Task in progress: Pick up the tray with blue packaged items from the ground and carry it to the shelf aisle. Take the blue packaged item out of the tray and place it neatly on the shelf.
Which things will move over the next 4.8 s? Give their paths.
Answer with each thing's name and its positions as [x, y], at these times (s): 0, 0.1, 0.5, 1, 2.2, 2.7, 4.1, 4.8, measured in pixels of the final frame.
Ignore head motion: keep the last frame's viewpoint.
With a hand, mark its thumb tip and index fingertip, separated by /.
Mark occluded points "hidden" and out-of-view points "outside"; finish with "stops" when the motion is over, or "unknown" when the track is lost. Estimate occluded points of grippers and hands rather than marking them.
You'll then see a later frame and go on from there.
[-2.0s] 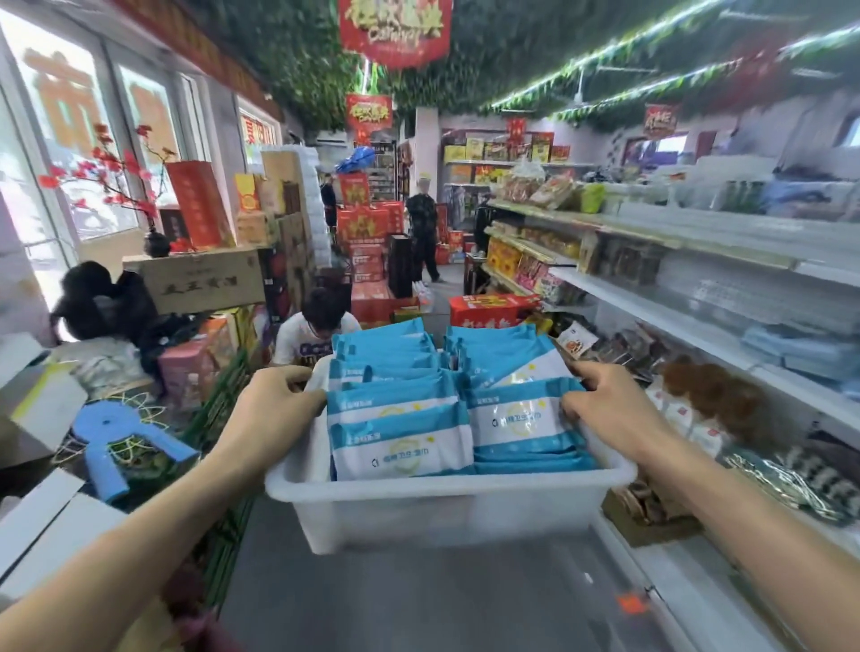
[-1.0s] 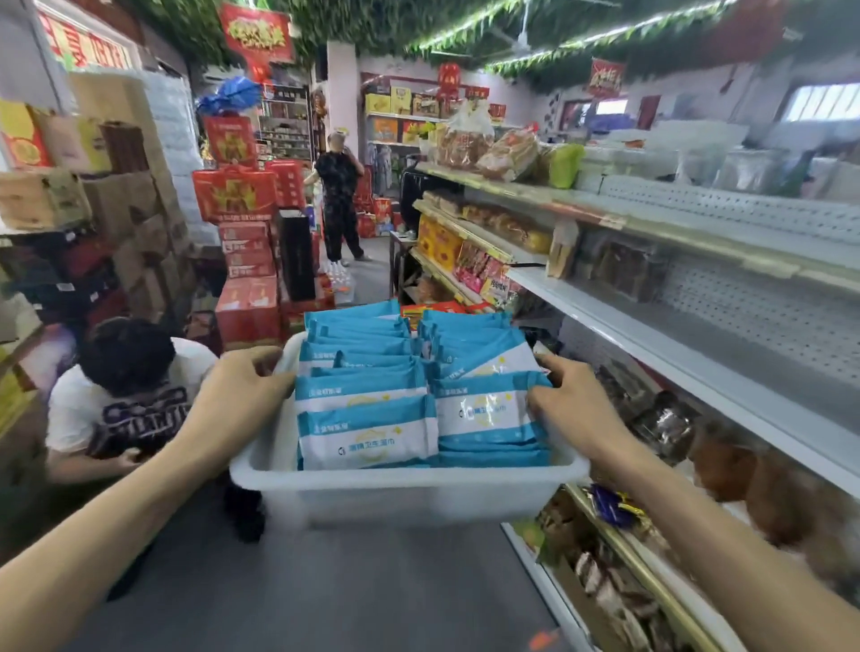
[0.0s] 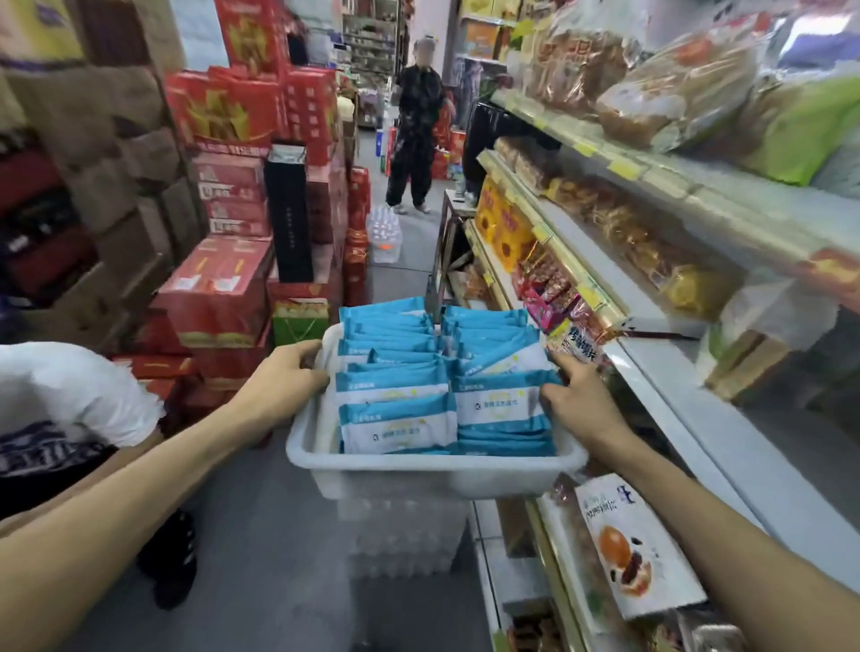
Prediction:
white plastic tray of blue packets: [438, 410] [432, 378] [428, 345] [424, 370] stops
blue and white wipes packet: [398, 426] [400, 386] [405, 349] [404, 380] [445, 239] [616, 48] outside outside
blue and white wipes packet: [500, 403] [485, 374] [467, 345] [461, 374] [499, 263] [715, 88] outside hidden
blue and white wipes packet: [391, 386] [393, 358] [400, 339] [398, 370] [400, 377] stops
blue and white wipes packet: [503, 359] [487, 338] [469, 325] [467, 355] stops
left hand: [324, 376]/[342, 360] [335, 354]/[349, 341] [358, 330]/[362, 323] [352, 360]/[348, 344] [420, 246]/[443, 243] [583, 90]/[606, 80] outside outside
right hand: [538, 386]/[526, 353] [511, 362]/[505, 335] [485, 339]/[499, 306] [491, 368]/[490, 336] [519, 255]/[497, 256] [738, 79]/[706, 76] outside outside

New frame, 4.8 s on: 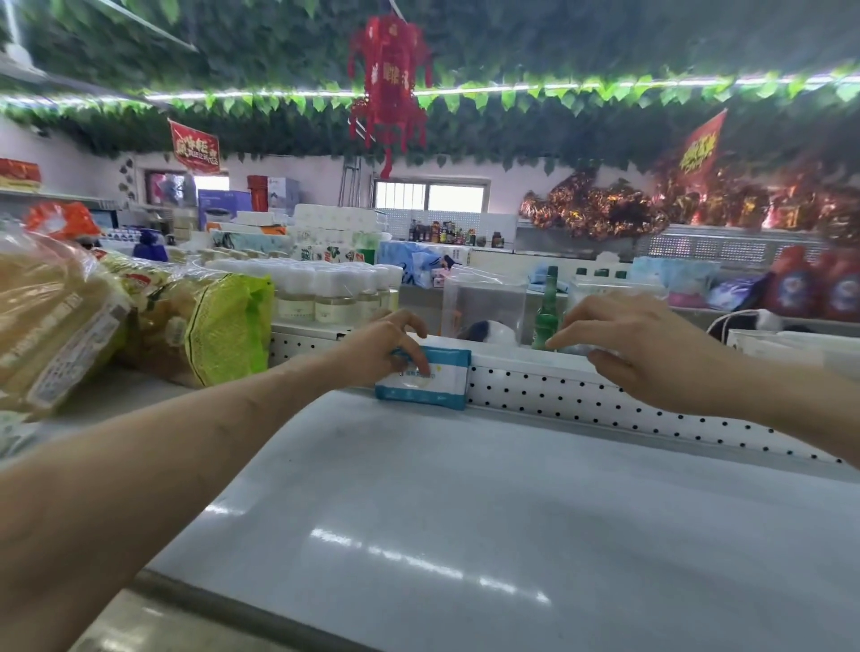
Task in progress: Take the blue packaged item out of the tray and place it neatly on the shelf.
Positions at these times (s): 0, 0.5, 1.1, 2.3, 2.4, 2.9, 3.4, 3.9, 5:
blue and white wipes packet: [422, 376] [427, 424] [427, 424] [427, 424] [427, 424] [427, 424] [427, 424] hidden hidden
blue and white wipes packet: hidden hidden hidden hidden hidden hidden outside [188, 392] [418, 381]
blue and white wipes packet: outside outside outside outside outside outside [71, 388] [411, 379] hidden
left hand: [406, 369]/[427, 372] [125, 405]/[166, 381] unknown
right hand: [592, 353]/[552, 347] [249, 399]/[197, 398] outside unknown

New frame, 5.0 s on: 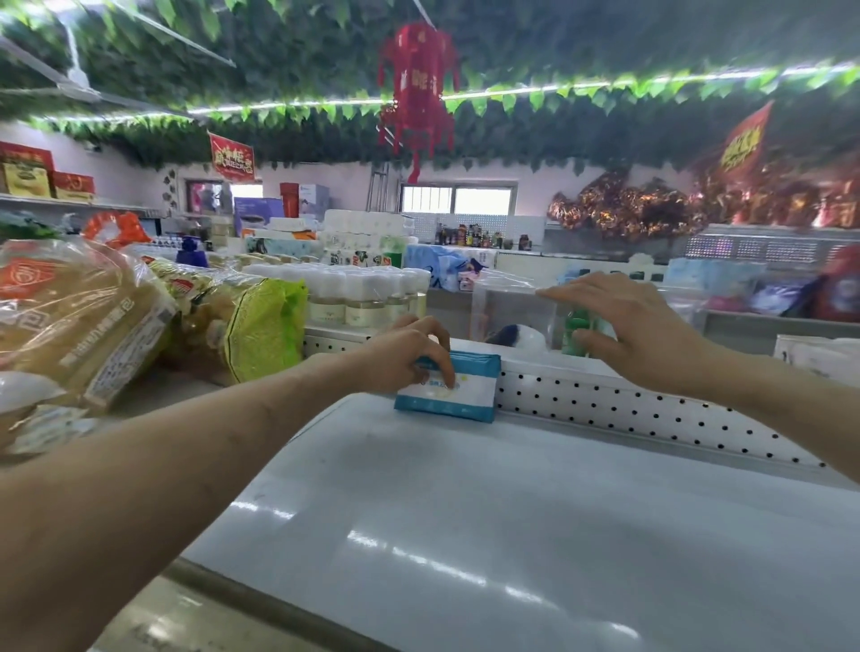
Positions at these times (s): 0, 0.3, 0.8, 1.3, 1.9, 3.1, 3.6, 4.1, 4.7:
blue and white wipes packet: hidden hidden hidden hidden hidden [107, 404] [332, 391] [432, 397] [422, 410]
blue and white wipes packet: hidden hidden hidden hidden hidden [347, 376] [440, 390] hidden hidden
left hand: [431, 379]/[452, 384] [424, 386]/[447, 383] outside unknown
right hand: [577, 336]/[545, 293] [522, 356]/[488, 315] outside outside outside [374, 369]/[321, 355] [452, 393]/[414, 369] [548, 348]/[517, 310] [349, 365]/[315, 340]

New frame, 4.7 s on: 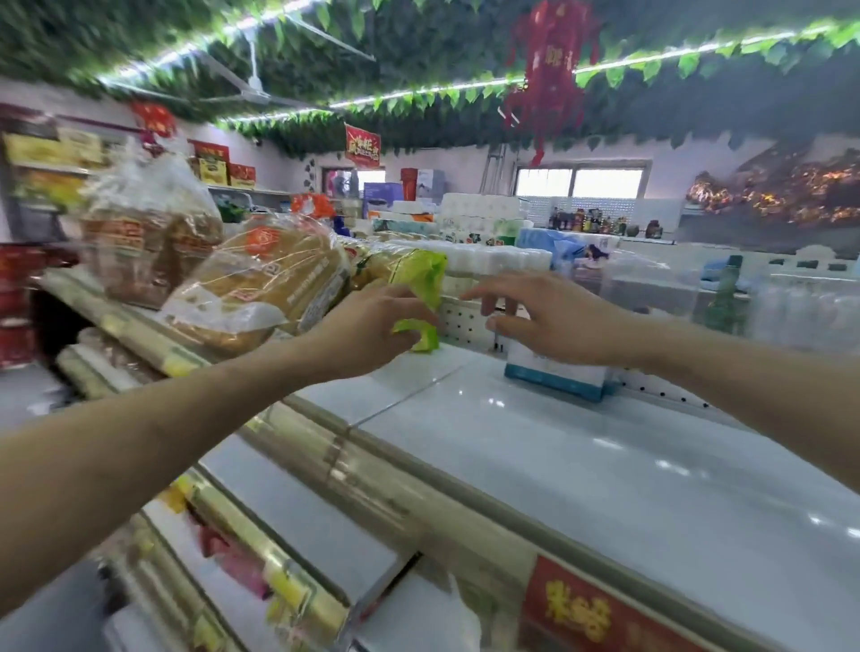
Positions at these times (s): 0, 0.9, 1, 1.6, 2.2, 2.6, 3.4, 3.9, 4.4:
blue and white wipes packet: hidden outside outside outside outside [277, 334] [476, 360] [545, 366] [542, 378]
blue and white wipes packet: hidden outside outside outside [69, 476] [446, 337] [562, 367] hidden hidden
left hand: [417, 335]/[436, 324] outside outside outside outside [269, 324]/[307, 327] [457, 356]/[493, 353] [535, 362]/[563, 364] [380, 338]/[399, 312]
right hand: [491, 320]/[464, 298] outside outside outside [109, 459]/[41, 482] [464, 339]/[427, 334] [606, 342]/[579, 309] [722, 343]/[689, 313] [448, 329]/[430, 307]

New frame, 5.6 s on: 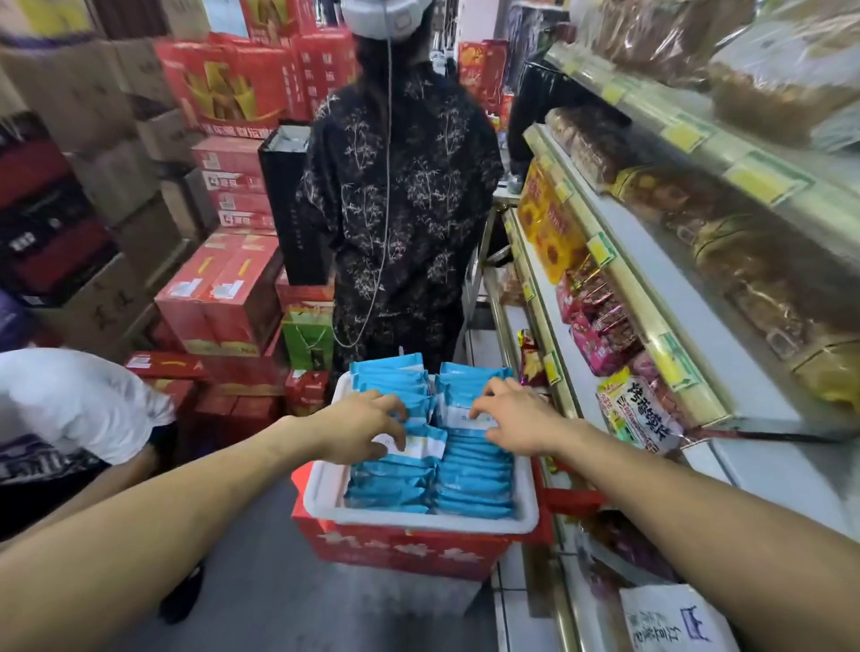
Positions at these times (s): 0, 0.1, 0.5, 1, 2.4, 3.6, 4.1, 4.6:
blue and white wipes packet: [406, 445] [405, 449] [400, 451] [531, 170] outside hidden hidden hidden
blue and white wipes packet: [474, 415] [473, 414] [471, 426] [677, 148] outside hidden hidden hidden
left hand: [387, 449]/[403, 446] [386, 451]/[402, 451] [382, 440]/[415, 442] [514, 167]/[561, 158] outside [744, 106]/[775, 75] [410, 389]/[418, 379] [372, 428]/[391, 435]
right hand: [487, 428]/[470, 415] [487, 426]/[469, 415] [503, 425]/[476, 427] [702, 162]/[659, 142] outside [807, 124]/[784, 106] [495, 396]/[495, 393] [487, 421]/[471, 419]

